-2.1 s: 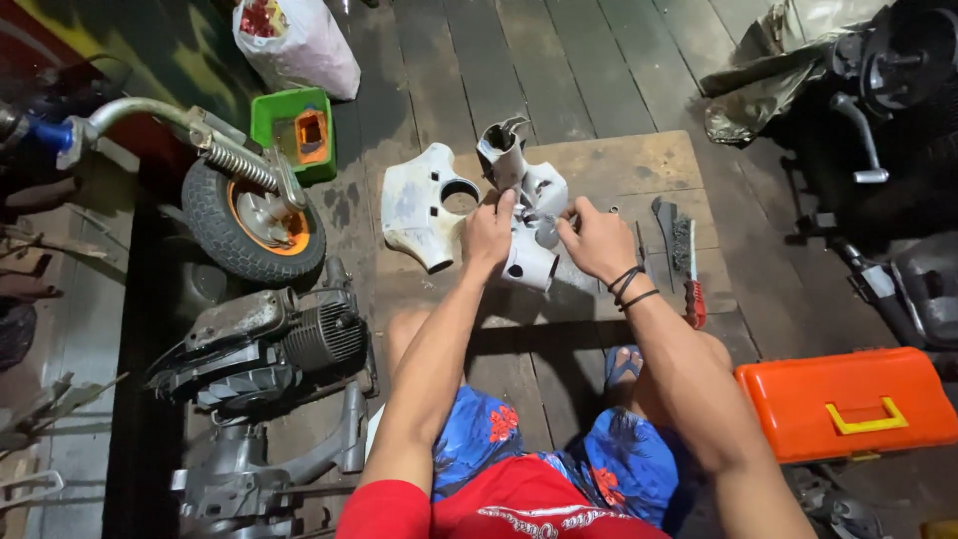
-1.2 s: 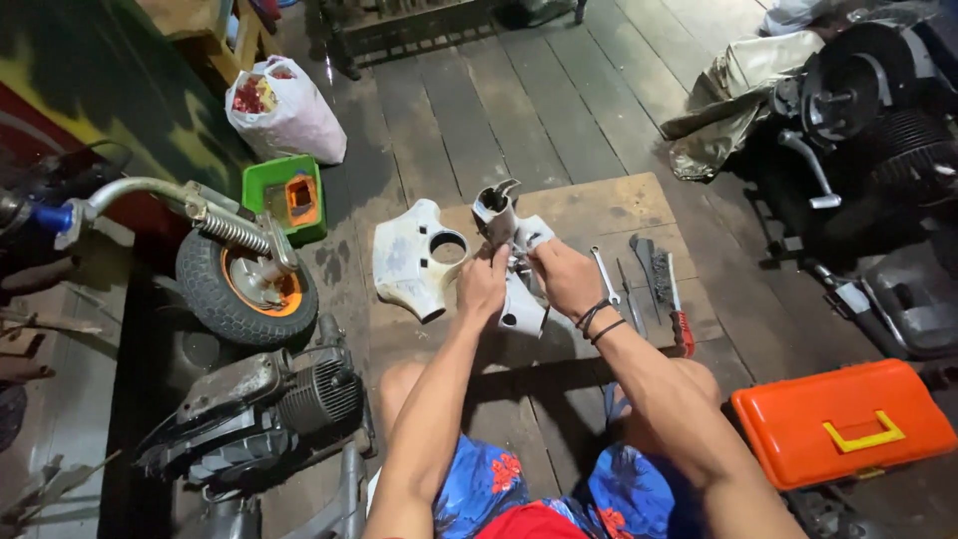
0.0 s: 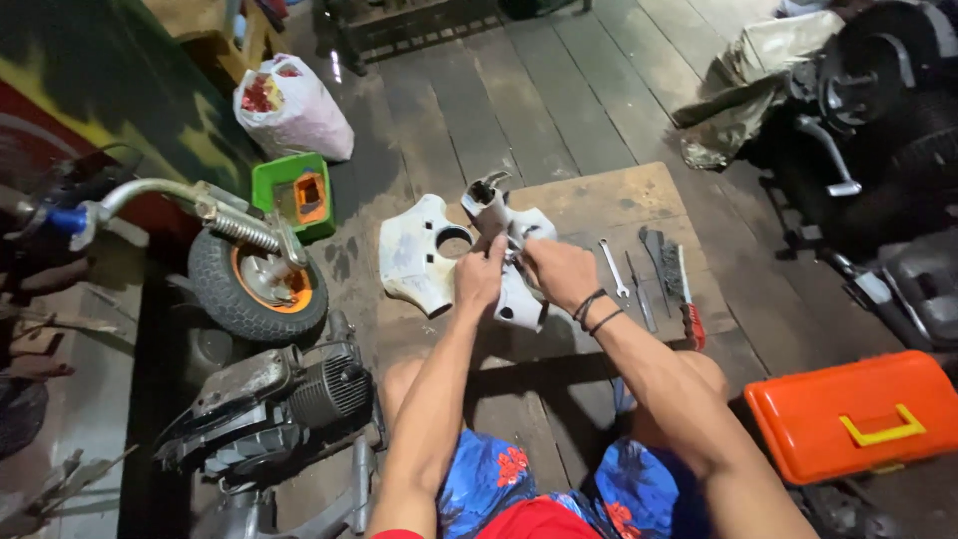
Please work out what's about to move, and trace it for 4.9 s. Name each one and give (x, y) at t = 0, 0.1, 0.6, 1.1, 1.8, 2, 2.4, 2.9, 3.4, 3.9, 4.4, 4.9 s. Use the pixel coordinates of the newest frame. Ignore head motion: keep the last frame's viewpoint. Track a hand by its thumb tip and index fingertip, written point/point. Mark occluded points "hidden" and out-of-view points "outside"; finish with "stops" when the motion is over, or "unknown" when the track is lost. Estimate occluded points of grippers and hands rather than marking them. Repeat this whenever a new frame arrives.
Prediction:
left hand: (504, 239)/(496, 268) (507, 239)/(497, 267) (509, 236)/(497, 260) (502, 237)/(492, 245) (499, 237)/(494, 262) (501, 235)/(495, 263) (498, 235)/(491, 249) (498, 236)/(493, 258) (498, 236)/(493, 259) (499, 235)/(492, 256) (496, 235)/(491, 242) (490, 233)/(489, 262)

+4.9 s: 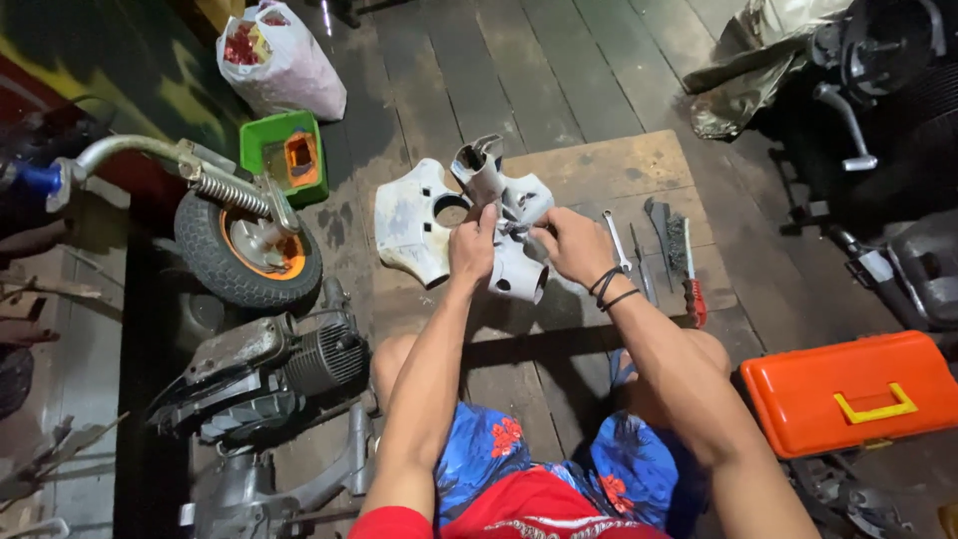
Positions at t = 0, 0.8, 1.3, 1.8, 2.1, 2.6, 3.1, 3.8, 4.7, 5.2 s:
right hand: (534, 233)/(544, 231) (540, 232)/(546, 242) (540, 232)/(550, 244) (537, 230)/(547, 232) (532, 239)/(536, 224) (537, 233)/(548, 244) (538, 239)/(551, 238) (538, 235)/(548, 251) (542, 239)/(550, 229) (534, 238)/(544, 230)

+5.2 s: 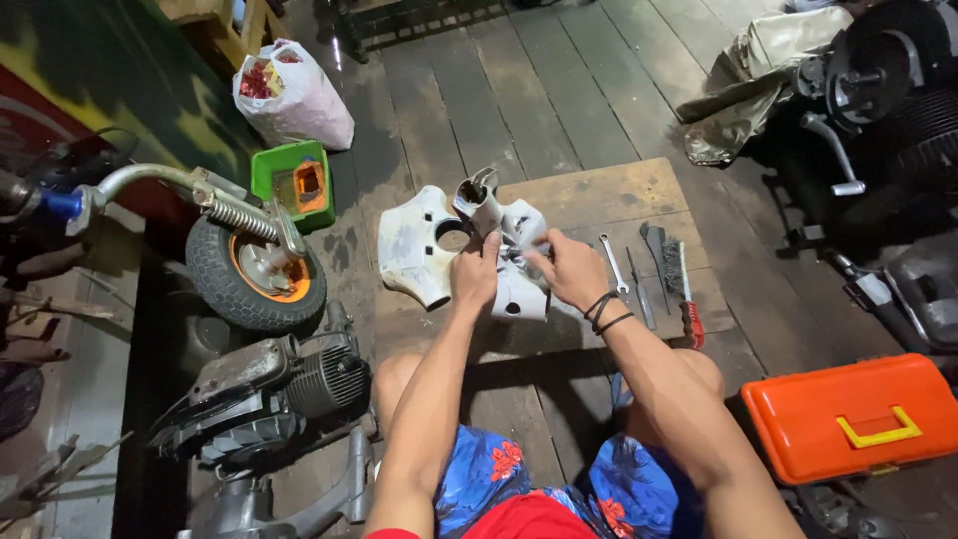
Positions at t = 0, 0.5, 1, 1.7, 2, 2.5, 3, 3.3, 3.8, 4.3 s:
right hand: (529, 255)/(540, 247) (531, 257)/(539, 255) (532, 260)/(539, 244) (532, 259)/(542, 254) (537, 262)/(545, 260) (534, 256)/(545, 252) (535, 256)/(545, 262) (524, 261)/(535, 245) (536, 255)/(549, 265) (534, 256)/(544, 246)

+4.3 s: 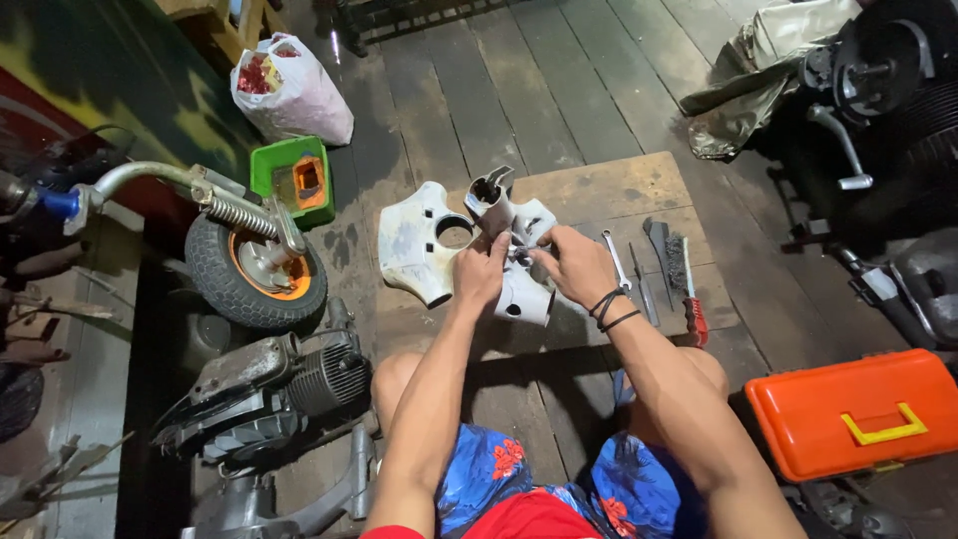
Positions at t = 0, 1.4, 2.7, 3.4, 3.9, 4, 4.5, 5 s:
right hand: (536, 255)/(545, 245) (533, 252)/(545, 261) (533, 251)/(547, 265) (530, 260)/(537, 246) (530, 264)/(538, 243) (532, 261)/(538, 250) (528, 260)/(533, 240) (528, 263)/(535, 239)

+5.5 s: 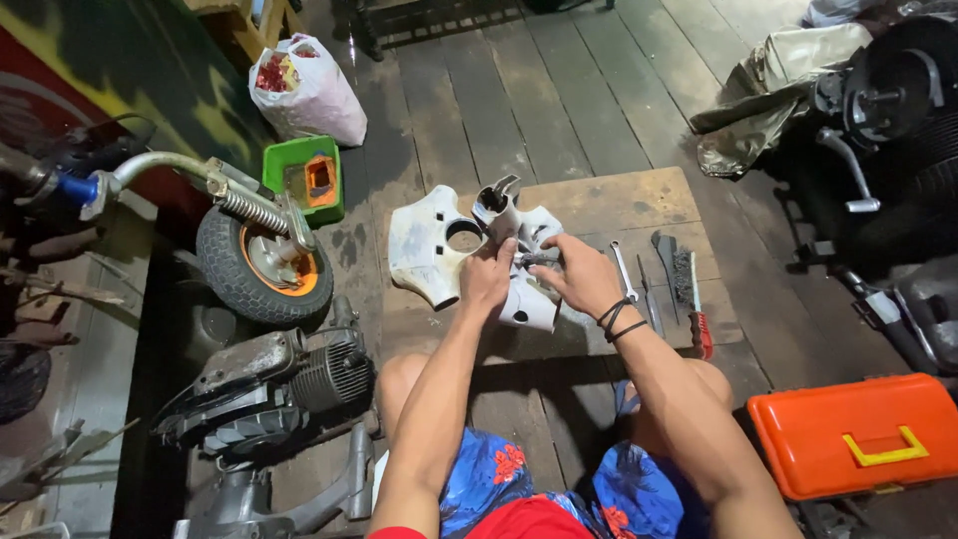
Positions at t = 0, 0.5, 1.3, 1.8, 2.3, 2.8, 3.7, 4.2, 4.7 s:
right hand: (536, 271)/(548, 251) (535, 272)/(548, 249) (535, 261)/(555, 271) (537, 261)/(544, 246) (534, 265)/(543, 254) (540, 262)/(552, 254) (537, 258)/(548, 259) (545, 252)/(557, 274) (540, 256)/(553, 268)

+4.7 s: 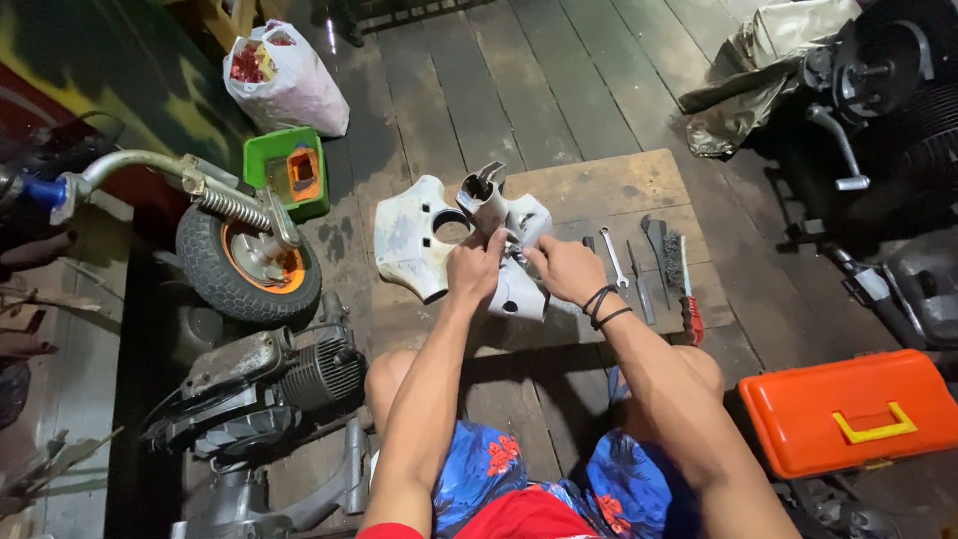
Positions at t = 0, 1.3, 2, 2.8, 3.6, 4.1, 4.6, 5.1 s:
right hand: (531, 248)/(545, 261) (526, 250)/(538, 263) (530, 245)/(542, 263) (530, 256)/(541, 252) (527, 258)/(537, 244) (530, 258)/(539, 246) (518, 261)/(533, 242) (527, 245)/(538, 253)

